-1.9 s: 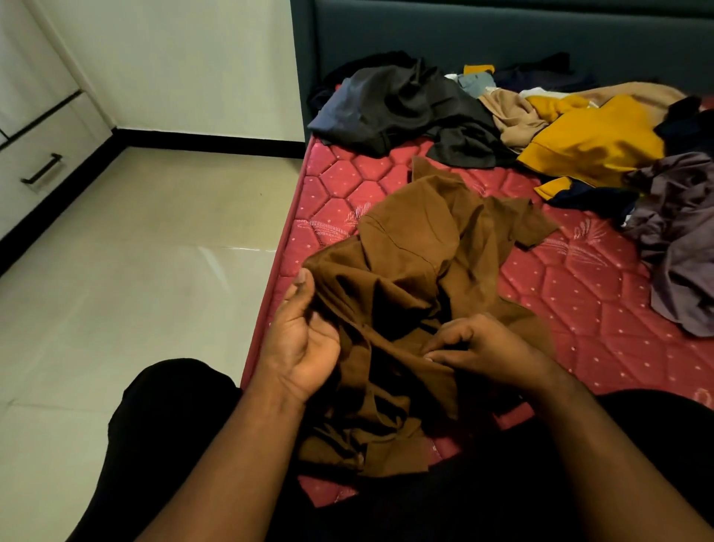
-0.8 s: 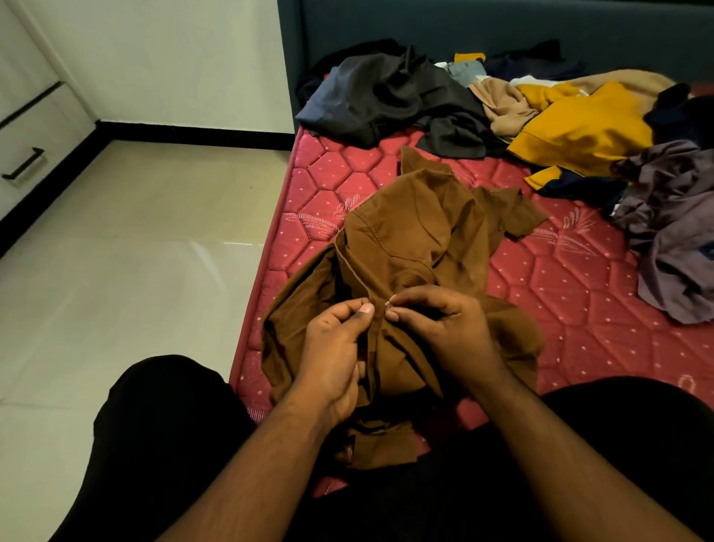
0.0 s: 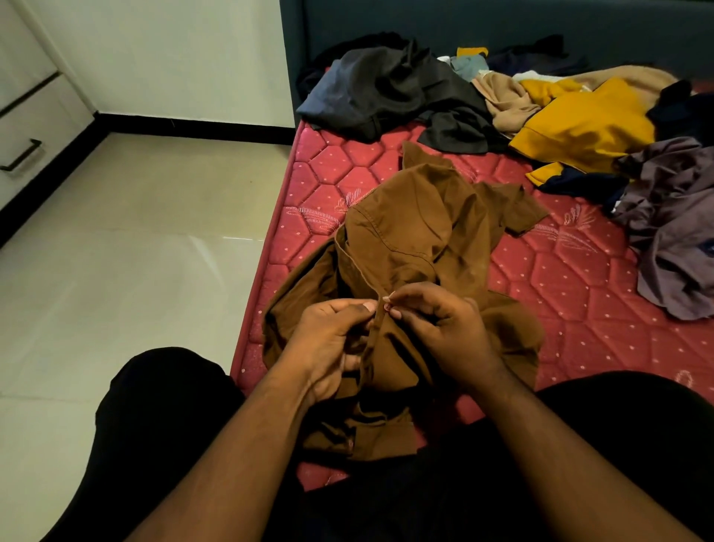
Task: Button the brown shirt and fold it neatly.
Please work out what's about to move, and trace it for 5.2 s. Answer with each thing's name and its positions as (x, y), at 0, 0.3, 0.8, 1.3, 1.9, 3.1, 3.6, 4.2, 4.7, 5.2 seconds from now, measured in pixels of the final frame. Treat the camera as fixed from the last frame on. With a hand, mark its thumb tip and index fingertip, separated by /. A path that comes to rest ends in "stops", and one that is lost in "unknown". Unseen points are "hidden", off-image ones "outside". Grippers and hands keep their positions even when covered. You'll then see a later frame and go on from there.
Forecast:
brown shirt: (402, 285) (402, 289) (400, 288) (397, 298) (430, 148) (365, 265) stops
left hand: (379, 304)/(389, 308) (386, 317)/(386, 319) (382, 324)/(385, 314) (372, 262)/(390, 243) (351, 229)/(348, 219) (392, 351)/(393, 333) (392, 337)/(395, 328) (400, 332)/(403, 328) (398, 340)/(404, 332) (401, 333)/(396, 332)
right hand: (392, 310)/(389, 293) (389, 317)/(394, 294) (390, 318)/(395, 317) (417, 257)/(425, 250) (695, 156)/(671, 181) (415, 373)/(415, 364) (422, 346)/(415, 342) (414, 331)/(412, 334) (408, 332)/(402, 324) (404, 329)/(415, 330)

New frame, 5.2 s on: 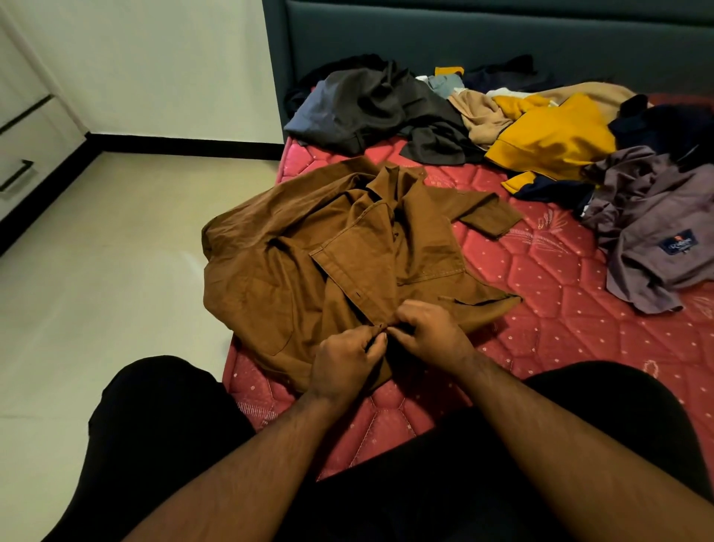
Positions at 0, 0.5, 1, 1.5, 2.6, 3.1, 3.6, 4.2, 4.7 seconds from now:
left hand: (385, 332)/(381, 332) (384, 334)/(378, 343) (365, 337)/(358, 342) (363, 318)/(354, 343) (387, 329)/(394, 326) (390, 322)/(399, 322) (395, 332)/(398, 323) (397, 335)/(399, 322) (391, 338)/(403, 328)
right hand: (389, 329)/(399, 330) (392, 335)/(403, 334) (390, 343)/(397, 341) (408, 336)/(398, 332) (407, 344)/(397, 340) (410, 329)/(402, 319) (401, 333)/(401, 327) (399, 325)/(398, 319) (405, 324)/(406, 321)

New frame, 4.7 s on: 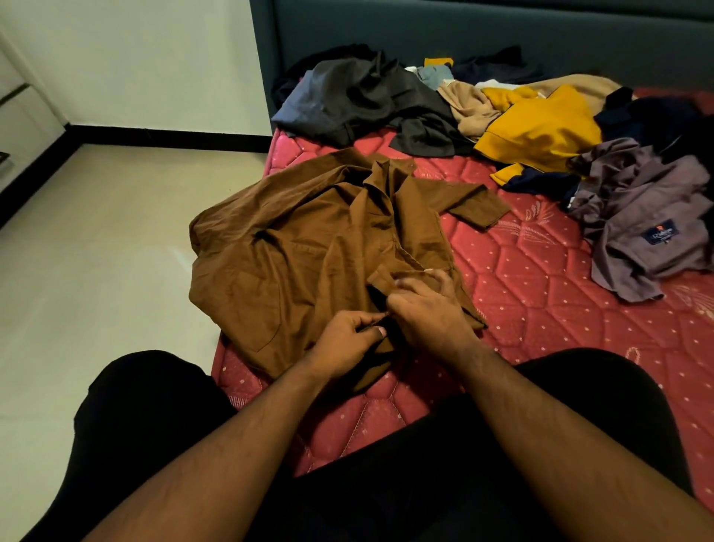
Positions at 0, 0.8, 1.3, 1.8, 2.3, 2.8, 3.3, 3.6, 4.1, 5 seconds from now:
brown shirt: (335, 264) (345, 270) (347, 272) (372, 273) (399, 191) (406, 204) outside outside (468, 75) (494, 162)
left hand: (381, 330)/(393, 319) (316, 246)/(328, 231) (269, 242)/(267, 240) (283, 236)/(285, 233) outside (292, 178)/(284, 177) outside outside outside/(281, 13) (376, 217)/(367, 191)
right hand: (395, 315)/(396, 312) (425, 276)/(428, 284) (404, 216)/(398, 208) (529, 193)/(533, 188) (657, 27)/(659, 25) (673, 7)/(651, 16) outside outside outside (623, 251)/(619, 254)

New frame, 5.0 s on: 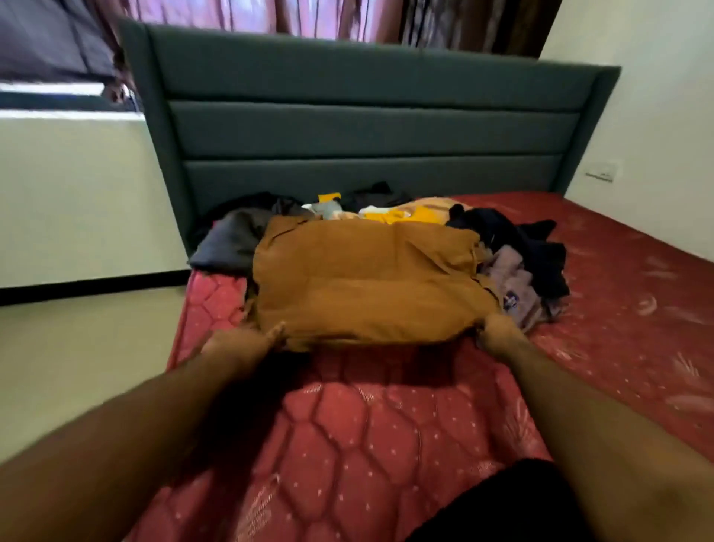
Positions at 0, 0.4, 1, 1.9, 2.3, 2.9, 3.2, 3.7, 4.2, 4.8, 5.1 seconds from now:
brown shirt: (368, 282) (356, 324) (356, 343) (349, 341) (329, 373) (328, 362) (335, 369) (336, 362) (334, 364) (338, 369) (336, 372)
left hand: (283, 344)/(274, 322) (276, 442)/(281, 395) (284, 514)/(257, 460) (205, 372)/(204, 376) (182, 447)/(144, 427) (327, 435)/(327, 399) (355, 462)/(349, 414) (357, 388)/(343, 369) (354, 376)/(346, 348) (273, 447)/(257, 401) (252, 479)/(236, 429)
right hand: (477, 328)/(478, 329) (481, 404)/(479, 397) (359, 422)/(348, 393) (361, 413)/(353, 405) (341, 462)/(348, 458) (486, 363)/(488, 375) (504, 395)/(503, 383) (457, 353)/(472, 345) (459, 352)/(474, 338) (362, 425)/(370, 383) (420, 451)/(434, 393)

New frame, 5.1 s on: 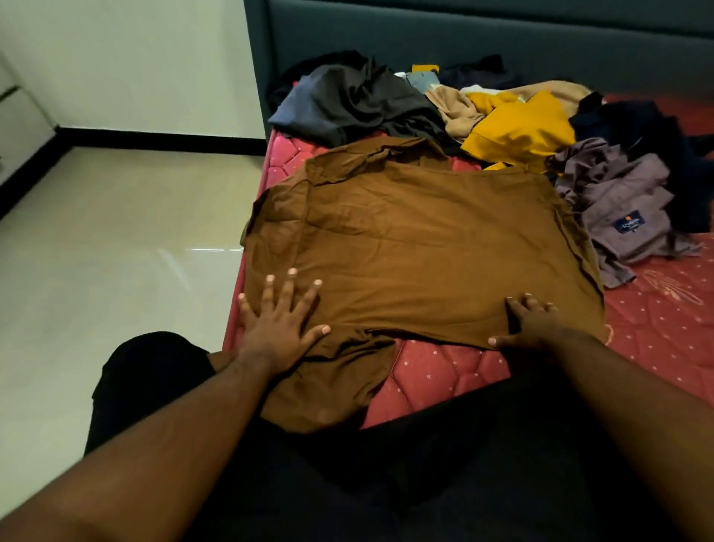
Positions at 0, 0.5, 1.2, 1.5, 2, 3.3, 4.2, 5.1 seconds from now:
brown shirt: (418, 251) (422, 255) (430, 234) (427, 231) (396, 229) (406, 226) (419, 231) (416, 229)
left hand: (330, 323)/(316, 280) (309, 341)/(325, 318) (330, 207)/(329, 202) (317, 224)/(312, 195) (267, 265)/(252, 245) (303, 262)/(285, 232) (482, 294)/(476, 273) (482, 283)/(473, 257)
right hand: (486, 343)/(511, 297) (543, 332)/(538, 323) (534, 256)/(526, 251) (448, 263)/(445, 252) (349, 197)/(336, 192) (360, 289)/(371, 257) (585, 285)/(595, 289) (502, 273)/(508, 250)

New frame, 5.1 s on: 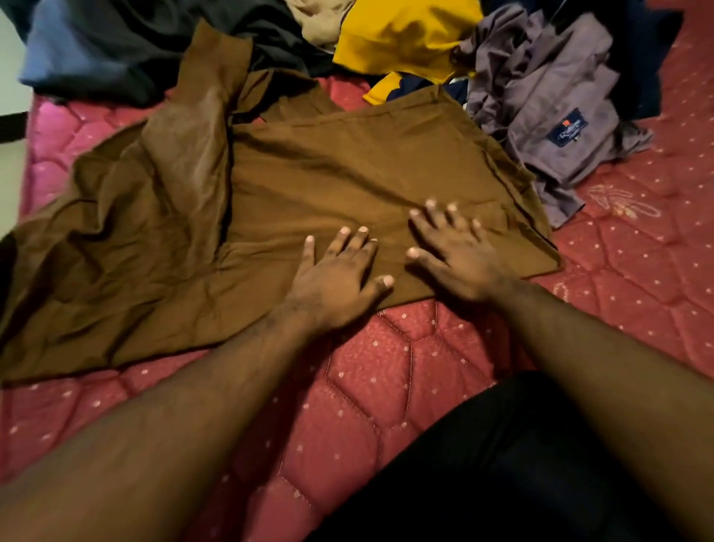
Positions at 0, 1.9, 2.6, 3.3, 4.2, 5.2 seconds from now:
brown shirt: (279, 218) (255, 236) (263, 227) (265, 224) (270, 224) (271, 224)
left hand: (389, 276)/(373, 234) (101, 265)/(76, 282) (104, 289)/(123, 271) (152, 339)/(164, 291) (295, 329)/(298, 305) (238, 279)/(257, 259)
right hand: (414, 252)/(419, 211) (249, 115)/(243, 99) (463, 148)/(441, 162) (499, 261)/(475, 234) (383, 307)/(367, 280) (483, 198)/(471, 129)

